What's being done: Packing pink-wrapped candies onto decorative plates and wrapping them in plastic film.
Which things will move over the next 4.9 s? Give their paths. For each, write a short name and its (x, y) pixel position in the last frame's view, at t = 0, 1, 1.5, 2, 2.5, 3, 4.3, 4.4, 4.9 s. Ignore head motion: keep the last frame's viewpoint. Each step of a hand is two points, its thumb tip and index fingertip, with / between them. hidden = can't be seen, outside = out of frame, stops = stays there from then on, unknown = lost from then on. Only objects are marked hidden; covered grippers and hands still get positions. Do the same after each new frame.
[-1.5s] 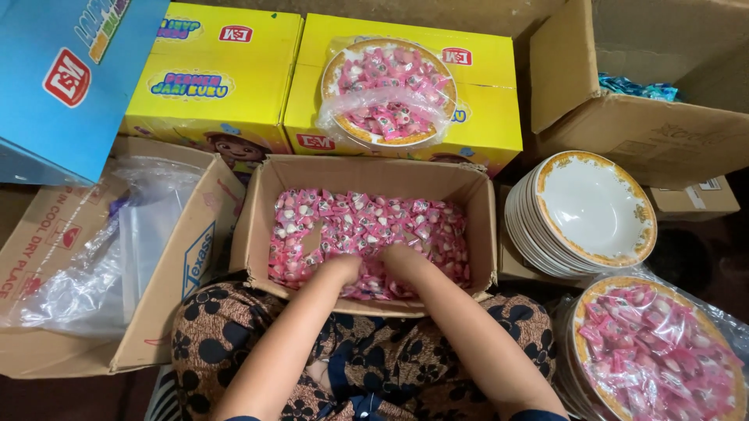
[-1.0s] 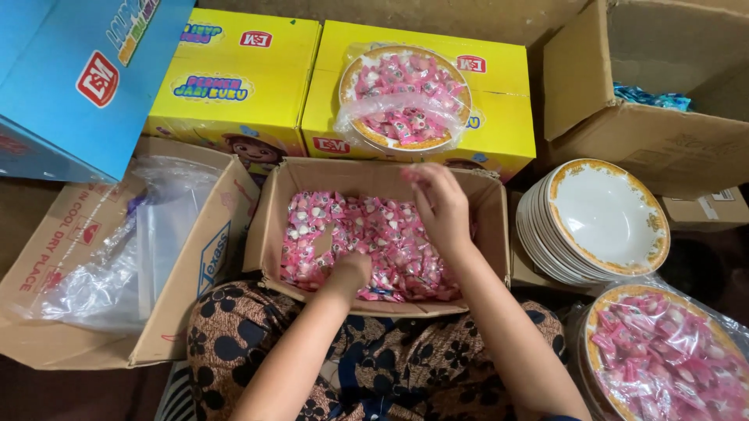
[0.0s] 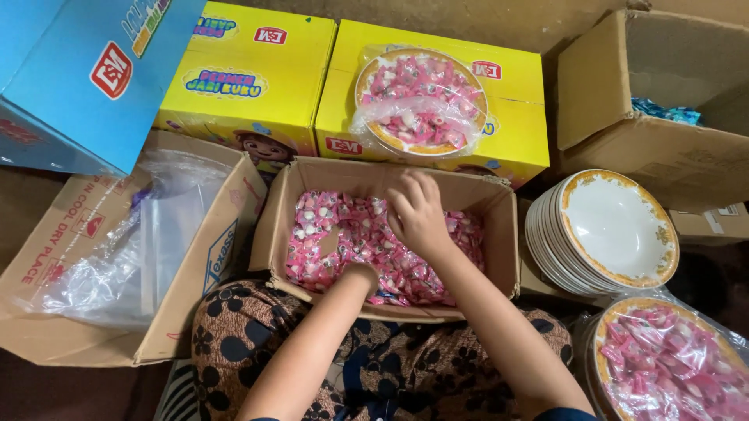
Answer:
handful of pink-wrapped candies: hidden (368, 209) (422, 115) hidden hidden hidden hidden hidden hidden
handful of pink-wrapped candies: hidden hidden hidden hidden (389, 259) (425, 162) hidden hidden hidden
left hand: (370, 290)/(367, 286) (374, 210)/(371, 198) (430, 134)/(443, 108) (418, 195)/(422, 182) (368, 281)/(372, 281) (374, 283)/(382, 273) (374, 270)/(370, 267) (374, 267)/(369, 263) (411, 200)/(413, 178)
right hand: (387, 208)/(386, 193) (394, 278)/(393, 273) (395, 275)/(395, 269) (396, 277)/(396, 272) (394, 273)/(390, 272) (427, 167)/(426, 163) (403, 286)/(402, 258) (402, 304)/(389, 269) (395, 277)/(392, 272)

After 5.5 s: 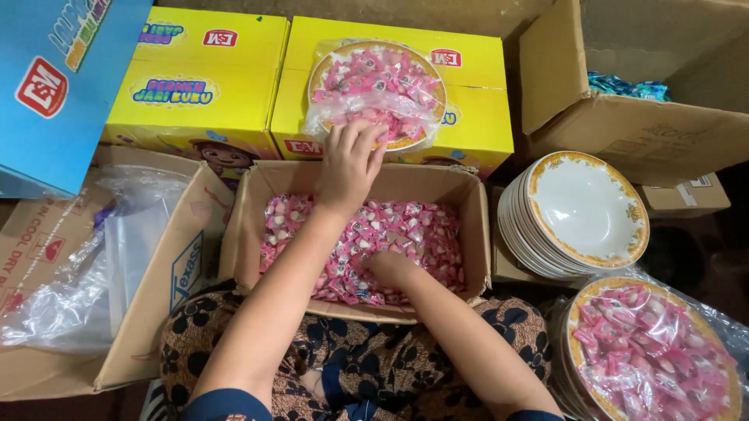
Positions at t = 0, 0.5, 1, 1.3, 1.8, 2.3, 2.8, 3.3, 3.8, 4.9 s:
handful of pink-wrapped candies: hidden hidden (376, 241) (375, 169) (373, 119) hidden hidden hidden hidden hidden
left hand: (386, 144)/(387, 128) (345, 281)/(351, 246) (343, 284)/(349, 271) (348, 271)/(355, 260) (348, 276)/(355, 265) (348, 275)/(353, 263) (345, 276)/(351, 265) (349, 262)/(348, 249) (382, 189)/(383, 172) (353, 251)/(350, 236)
right hand: (374, 275)/(362, 274) (377, 286)/(371, 277) (371, 252)/(366, 246) (363, 178)/(369, 163) (344, 147)/(359, 115) (331, 168)/(346, 130) (344, 149)/(351, 139) (374, 295)/(366, 270) (373, 280)/(373, 276) (380, 277)/(379, 275)

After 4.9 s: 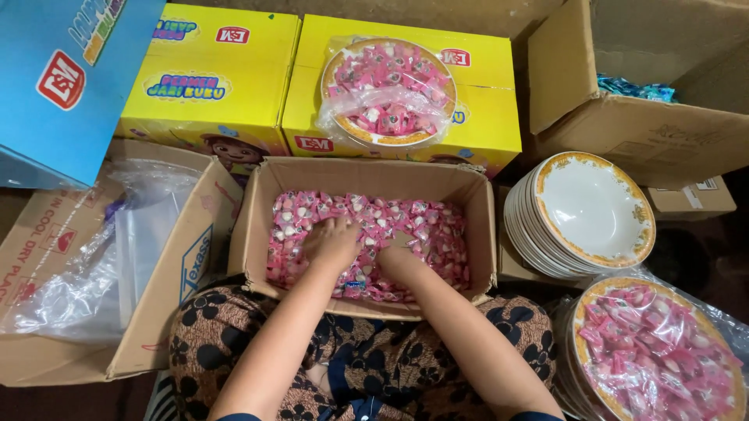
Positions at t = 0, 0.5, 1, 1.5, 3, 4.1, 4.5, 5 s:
handful of pink-wrapped candies: hidden (375, 247) (388, 115) (378, 108) hidden hidden hidden hidden
left hand: (360, 246)/(357, 232) (349, 265)/(352, 264) (354, 265)/(356, 267) (352, 267)/(355, 268) (392, 115)/(400, 103) (336, 133)/(333, 123) (342, 180)/(338, 169) (340, 178)/(330, 168)
right hand: (385, 273)/(384, 271) (373, 255)/(365, 252) (377, 121)/(371, 123) (352, 138)/(357, 116) (372, 282)/(369, 275) (380, 137)/(375, 130) (390, 145)/(381, 137) (388, 157)/(383, 153)

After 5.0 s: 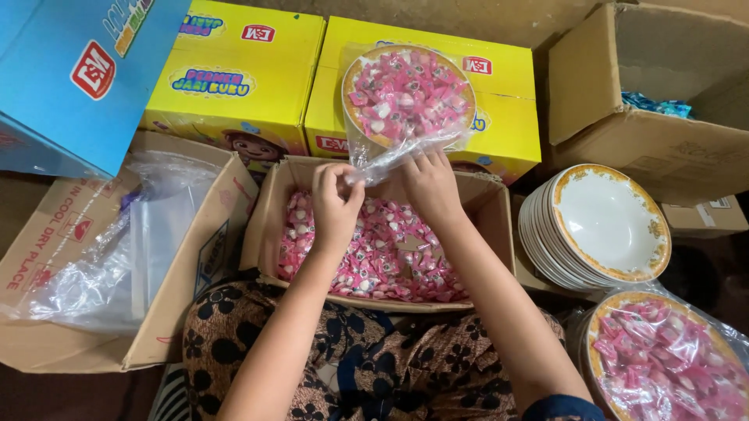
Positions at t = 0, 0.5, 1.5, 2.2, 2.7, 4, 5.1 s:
clear plastic bag: (407, 115) (407, 116) (409, 126) (409, 133) (411, 142) (408, 148) (410, 115)
left hand: (359, 181)/(350, 171) (360, 177)/(351, 174) (352, 189)/(350, 187) (353, 200)/(346, 202) (341, 216)/(340, 210) (346, 235)/(352, 229) (333, 115)/(355, 138)
right hand: (406, 163)/(401, 158) (463, 146)/(465, 135) (457, 186)/(462, 175) (467, 210)/(477, 206) (483, 228)/(486, 226) (464, 237)/(453, 223) (474, 112)/(468, 144)

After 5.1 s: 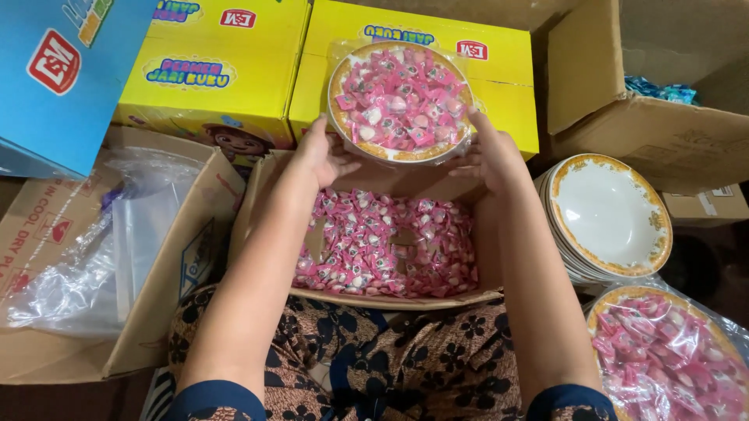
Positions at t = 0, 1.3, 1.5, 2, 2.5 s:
gold-rimmed plate of pink candies: (400, 103) (512, 178) (629, 289) outside outside
clear plastic bag: (400, 106) (505, 172) (616, 276) outside outside
left hand: (319, 109)/(344, 132) (433, 187)/(431, 149) (521, 259)/(533, 222) outside/(680, 393) outside
right hand: (467, 103)/(462, 137) (544, 236)/(561, 216) (683, 321)/(679, 331) outside outside

